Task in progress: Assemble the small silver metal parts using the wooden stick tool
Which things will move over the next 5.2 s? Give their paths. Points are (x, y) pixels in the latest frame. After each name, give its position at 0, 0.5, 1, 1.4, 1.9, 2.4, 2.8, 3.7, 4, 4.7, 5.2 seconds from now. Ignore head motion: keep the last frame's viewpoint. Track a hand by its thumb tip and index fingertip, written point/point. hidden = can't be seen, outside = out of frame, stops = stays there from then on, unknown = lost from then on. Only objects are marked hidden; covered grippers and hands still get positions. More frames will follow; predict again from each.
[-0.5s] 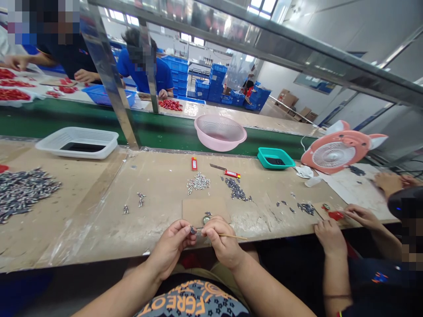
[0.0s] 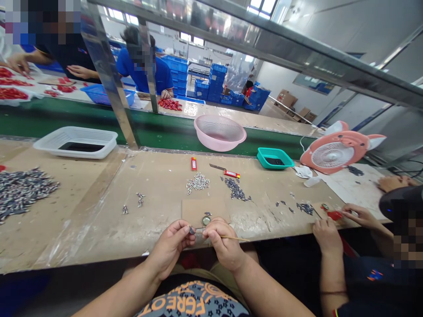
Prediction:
thin wooden stick tool: (224, 236) (232, 235) (198, 205) (195, 201) (194, 228) (210, 241) (213, 250) (219, 249) (232, 244) (253, 207) (232, 241)
small dark gray part: (192, 231) (187, 228) (174, 217) (173, 217) (176, 226) (187, 235) (189, 233) (181, 236) (161, 221) (149, 217) (142, 214)
small silver metal part: hidden hidden hidden hidden hidden hidden (192, 234) (185, 240) (165, 225) (151, 220) (142, 217)
left hand: (190, 227)/(190, 231) (186, 223)/(186, 227) (173, 215)/(173, 217) (173, 216)/(174, 218) (177, 223)/(175, 228) (186, 232)/(186, 236) (185, 232)/(186, 229) (184, 238)/(182, 228) (166, 225)/(163, 215) (155, 222)/(154, 216) (199, 243)/(201, 234)
right hand: (210, 232)/(204, 238) (216, 223)/(207, 223) (192, 193)/(191, 193) (190, 191)/(190, 191) (186, 212)/(183, 212) (200, 223)/(197, 223) (192, 236)/(196, 235) (201, 233)/(197, 236) (220, 225)/(218, 225) (253, 200)/(249, 199) (219, 227)/(218, 226)

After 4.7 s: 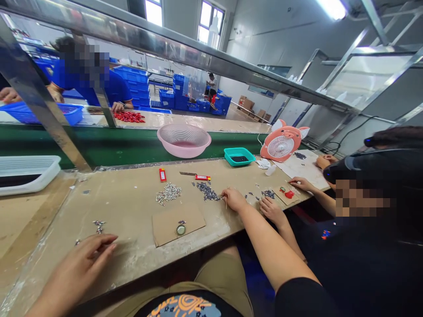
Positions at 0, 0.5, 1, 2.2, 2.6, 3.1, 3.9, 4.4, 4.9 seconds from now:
thin wooden stick tool: (226, 203) (206, 241) (190, 232) (192, 238) (193, 239) (193, 241) (198, 231) (192, 240) (193, 240)
small dark gray part: (112, 244) (102, 244) stops
small silver metal part: (115, 247) (103, 247) stops
small dark gray part: hidden (186, 234) (164, 248) (165, 245) stops
left hand: (119, 247)/(118, 241) (170, 254)/(173, 244) (162, 249)/(165, 244) (162, 242)/(165, 243) stops
right hand: (225, 198)/(221, 197) (192, 231)/(192, 231) (185, 234)/(179, 233) (181, 239)/(173, 245) (179, 241)/(171, 247) (179, 243)/(172, 248) (187, 230)/(184, 233) (178, 242)/(171, 248) (178, 242)/(171, 249)

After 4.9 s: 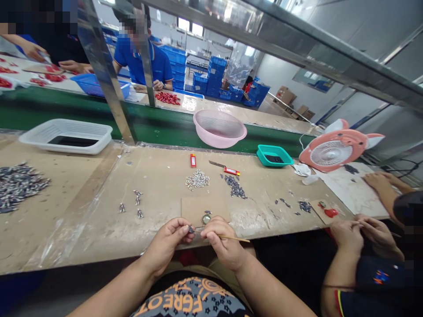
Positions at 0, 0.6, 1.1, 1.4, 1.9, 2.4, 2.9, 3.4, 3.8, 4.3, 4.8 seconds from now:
thin wooden stick tool: (225, 237) (201, 202) (201, 200) (200, 200) (193, 197) (190, 199) (204, 224) (202, 226) (225, 228) (237, 204) (221, 235)
small dark gray part: (191, 230) (184, 226) (182, 224) (183, 224) (182, 224) (182, 224) (184, 224) (187, 228) (169, 219) (162, 210) (155, 201)
small silver metal part: hidden hidden hidden hidden hidden hidden hidden (189, 229) (174, 223) (164, 213) (155, 204)
left hand: (190, 227)/(191, 229) (184, 225)/(185, 225) (182, 223)/(182, 222) (182, 223)/(183, 221) (181, 223)/(181, 221) (180, 223)/(181, 221) (182, 223)/(184, 222) (187, 229)/(188, 226) (172, 223)/(169, 213) (154, 204)/(157, 199) (179, 216)/(180, 209)
right hand: (210, 235)/(202, 239) (193, 191)/(192, 192) (193, 190)/(193, 191) (192, 192)/(193, 192) (191, 191)/(191, 191) (190, 192)/(188, 191) (192, 224)/(191, 223) (193, 229)/(191, 227) (212, 216)/(212, 215) (234, 194)/(232, 195) (212, 217)/(209, 218)

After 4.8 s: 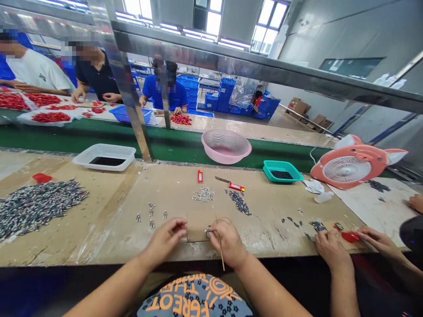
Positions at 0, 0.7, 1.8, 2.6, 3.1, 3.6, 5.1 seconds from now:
thin wooden stick tool: (221, 250) (227, 260) (231, 242) (226, 248) (226, 248) (228, 245) (224, 252)
left hand: (183, 229)/(185, 222) (194, 241)/(194, 239) (197, 237)/(196, 238) (196, 240)/(195, 241) (195, 239)/(195, 240) (195, 237)/(195, 239) (196, 240)/(195, 241)
right hand: (213, 232)/(211, 232) (214, 243)/(207, 239) (221, 238)/(214, 240) (214, 244)/(206, 249) (216, 244)/(209, 248) (218, 240)/(214, 242) (212, 247)/(204, 250)

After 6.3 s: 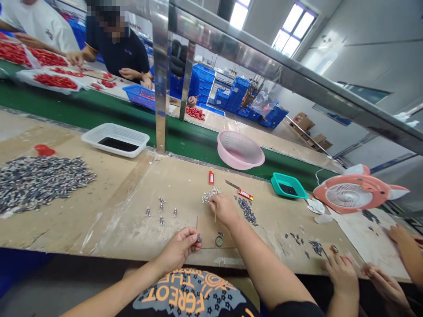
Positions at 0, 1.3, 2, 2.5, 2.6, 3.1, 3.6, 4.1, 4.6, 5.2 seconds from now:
thin wooden stick tool: (215, 213) (221, 244) (234, 249) (223, 260) (223, 260) (221, 260) (220, 260) (223, 256) (253, 243) (249, 228)
small dark gray part: (199, 239) (193, 239) (195, 236) (202, 242) (202, 242) (203, 243) (203, 243) (200, 243) (165, 215) (160, 213)
small silver metal part: hidden (196, 244) (197, 242) (204, 246) (203, 246) (203, 246) (202, 246) (202, 246) (167, 217) (163, 214)
left hand: (198, 235)/(197, 236) (193, 242)/(192, 232) (195, 239)/(194, 231) (199, 245)/(200, 239) (200, 246)/(200, 239) (202, 245)/(202, 242) (203, 243)/(204, 244) (200, 239)/(203, 241) (169, 216)/(167, 212) (198, 245)/(198, 248)
right hand: (211, 204)/(210, 205) (206, 241)/(208, 237) (221, 242)/(221, 242) (210, 249)/(211, 249) (210, 249)/(211, 248) (209, 251)/(209, 249) (209, 251)/(209, 249) (208, 249)/(210, 247) (249, 228)/(245, 226) (250, 219)/(248, 221)

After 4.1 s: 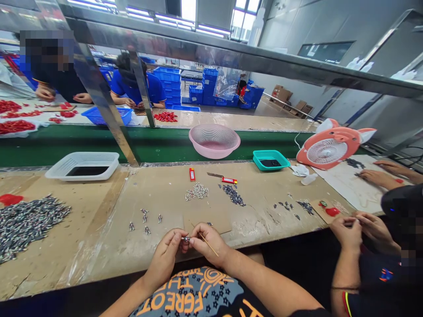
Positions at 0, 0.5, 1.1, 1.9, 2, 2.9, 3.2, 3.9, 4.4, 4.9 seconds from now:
thin wooden stick tool: (208, 244) (241, 224) (237, 211) (213, 268) (213, 267) (224, 229) (228, 238) (225, 240) (224, 241) (226, 237)
small dark gray part: (186, 239) (151, 224) (146, 223) stops
small silver metal part: (188, 241) (154, 225) (149, 223) stops
small dark gray part: hidden hidden hidden (197, 255) (197, 253) (193, 236) stops
left hand: (182, 235)/(188, 236) (152, 223)/(152, 220) (180, 241)/(182, 244) (197, 257)/(197, 250) (196, 253)/(195, 249) (192, 235)/(192, 233) (194, 236)/(195, 235) stops
right hand: (191, 242)/(193, 240) (235, 211)/(232, 210) (235, 202)/(234, 204) (204, 260)/(197, 260) (204, 258)/(197, 257) (223, 228)/(216, 224) (218, 235)/(215, 236) (214, 238)/(210, 243) (210, 239)/(208, 244) (217, 235)/(214, 239)

